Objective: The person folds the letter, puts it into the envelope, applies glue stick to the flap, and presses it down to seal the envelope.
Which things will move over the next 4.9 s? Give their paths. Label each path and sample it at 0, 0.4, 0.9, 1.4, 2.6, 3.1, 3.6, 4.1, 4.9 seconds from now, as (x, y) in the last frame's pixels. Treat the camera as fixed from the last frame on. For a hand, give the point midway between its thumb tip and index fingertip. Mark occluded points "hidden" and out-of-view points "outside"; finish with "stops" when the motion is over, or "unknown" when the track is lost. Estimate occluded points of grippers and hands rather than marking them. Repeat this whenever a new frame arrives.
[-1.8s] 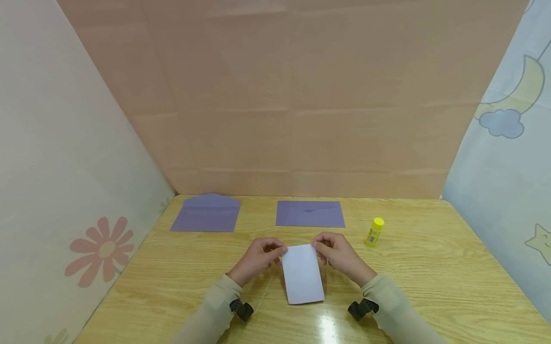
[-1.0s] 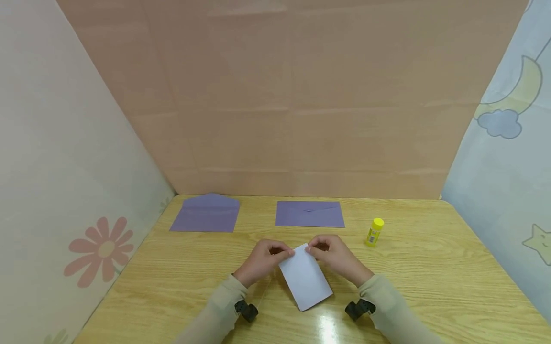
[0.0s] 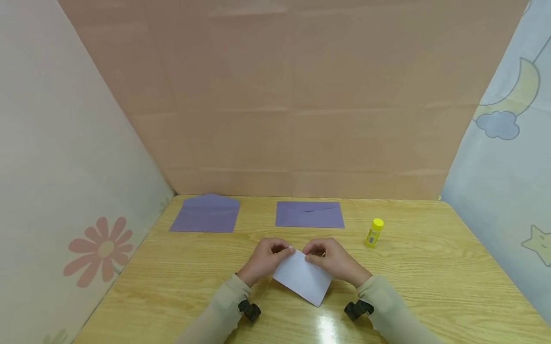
white folded letter: (303, 277) (301, 273) (310, 265) (310, 266) (318, 272) (324, 272) stops
purple envelope with open flap: (207, 215) (207, 215) (207, 215) (207, 215) (207, 215) (208, 214) (210, 222) (227, 239) (266, 248)
left hand: (300, 254) (294, 252) (288, 264) (288, 261) (264, 250) (235, 233) (241, 249) (261, 276) (301, 289)
right hand: (308, 260) (316, 257) (327, 252) (329, 256) (342, 266) (348, 262) (346, 262) (345, 262) (338, 268)

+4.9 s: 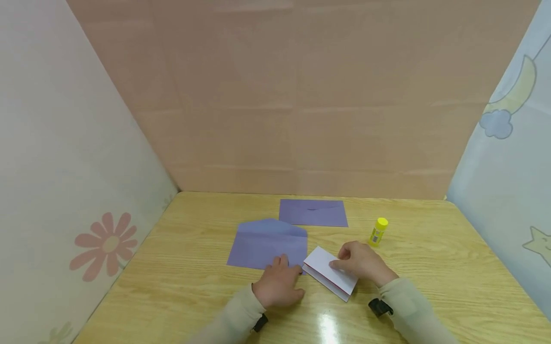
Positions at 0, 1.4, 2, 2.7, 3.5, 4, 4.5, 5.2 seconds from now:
white folded letter: (330, 272) (330, 272) (333, 270) (314, 230) (305, 245) (303, 247) (317, 220) (317, 228)
purple envelope with open flap: (269, 246) (273, 249) (274, 250) (298, 269) (307, 273) (308, 274) (306, 238) (304, 239)
left hand: (304, 287) (265, 258) (266, 258) (285, 274) (293, 277) (293, 274) (288, 253) (283, 248)
right hand: (341, 267) (342, 277) (350, 267) (333, 236) (322, 249) (320, 260) (333, 237) (335, 232)

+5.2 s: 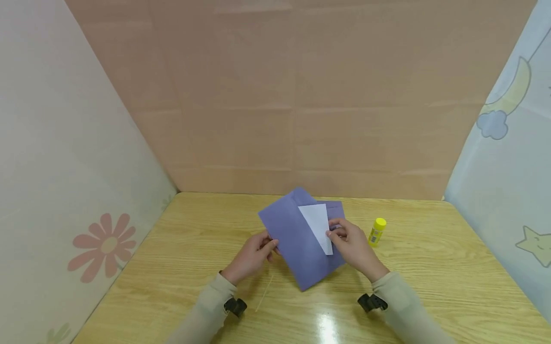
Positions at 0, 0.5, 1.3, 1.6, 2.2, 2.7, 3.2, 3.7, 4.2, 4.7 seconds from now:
purple envelope with open flap: (302, 238) (302, 243) (307, 245) (308, 246) (310, 250) (312, 250) (316, 256) (306, 243) (307, 252) (308, 252)
left hand: (282, 247) (281, 249) (285, 253) (286, 252) (288, 255) (292, 258) (275, 259) (270, 259) (271, 269) (282, 270)
right hand: (333, 232) (332, 240) (326, 242) (323, 241) (322, 244) (322, 239) (323, 244) (338, 251) (341, 262) (342, 263)

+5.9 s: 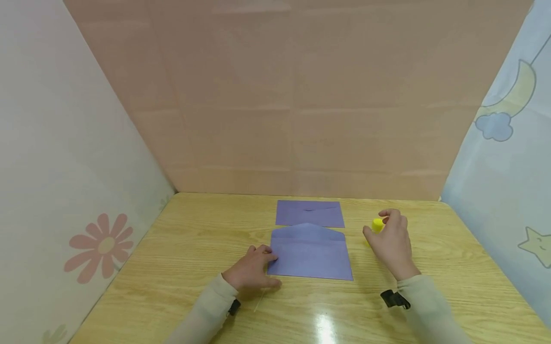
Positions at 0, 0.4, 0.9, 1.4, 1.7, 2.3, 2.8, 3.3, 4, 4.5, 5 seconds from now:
yellow glue stick: (375, 231) (374, 234) (373, 234) (356, 234) (335, 242) (304, 263) (303, 262) (306, 262) (307, 252) (312, 250) (307, 232)
yellow glue stick cap: (378, 224) (378, 224) (378, 224) (356, 219) (330, 225) (294, 246) (291, 246) (276, 239) (249, 248) (254, 250) (249, 250)
left hand: (282, 274) (280, 269) (279, 267) (283, 262) (295, 254) (304, 251) (302, 251) (287, 244) (255, 254) (264, 258) (295, 283)
right hand: (380, 224) (383, 229) (379, 235) (358, 235) (334, 244) (303, 269) (303, 269) (305, 269) (307, 258) (312, 252) (310, 233)

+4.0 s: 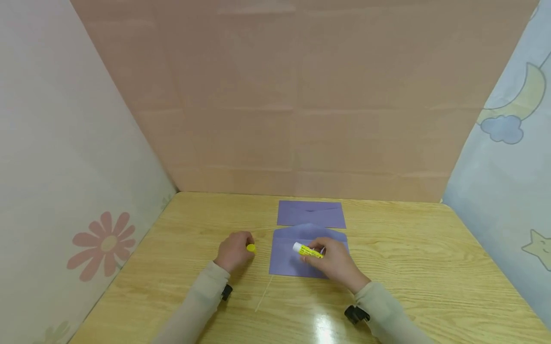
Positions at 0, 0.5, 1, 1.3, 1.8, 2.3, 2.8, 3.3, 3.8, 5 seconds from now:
yellow glue stick: (309, 252) (313, 250) (309, 233) (296, 230) (278, 233) (278, 236) (291, 239) (307, 241) (323, 242) (349, 239)
left hand: (256, 253) (266, 258) (296, 284) (295, 289) (293, 292) (293, 294) (294, 295) (296, 293) (296, 294) (298, 283)
right hand: (309, 259) (313, 253) (311, 233) (298, 231) (279, 233) (278, 237) (290, 240) (306, 242) (323, 243) (352, 239)

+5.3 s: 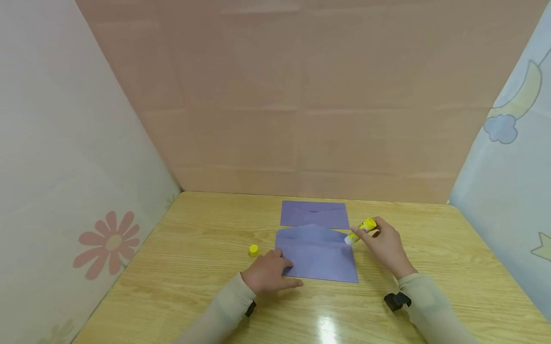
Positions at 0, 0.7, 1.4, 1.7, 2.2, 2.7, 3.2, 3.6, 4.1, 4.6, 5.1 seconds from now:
yellow glue stick: (361, 231) (354, 232) (338, 242) (326, 250) (311, 260) (310, 262) (310, 262) (310, 261) (332, 249) (364, 237) (375, 235)
yellow glue stick cap: (253, 249) (254, 248) (255, 246) (273, 245) (290, 245) (293, 246) (295, 249) (296, 249) (328, 234) (367, 225) (378, 225)
left hand: (300, 281) (272, 250) (260, 252) (277, 250) (294, 249) (297, 250) (299, 254) (302, 254) (296, 254) stops
right hand: (365, 231) (361, 239) (341, 244) (328, 252) (311, 263) (309, 264) (308, 267) (310, 266) (336, 251) (371, 238) (382, 238)

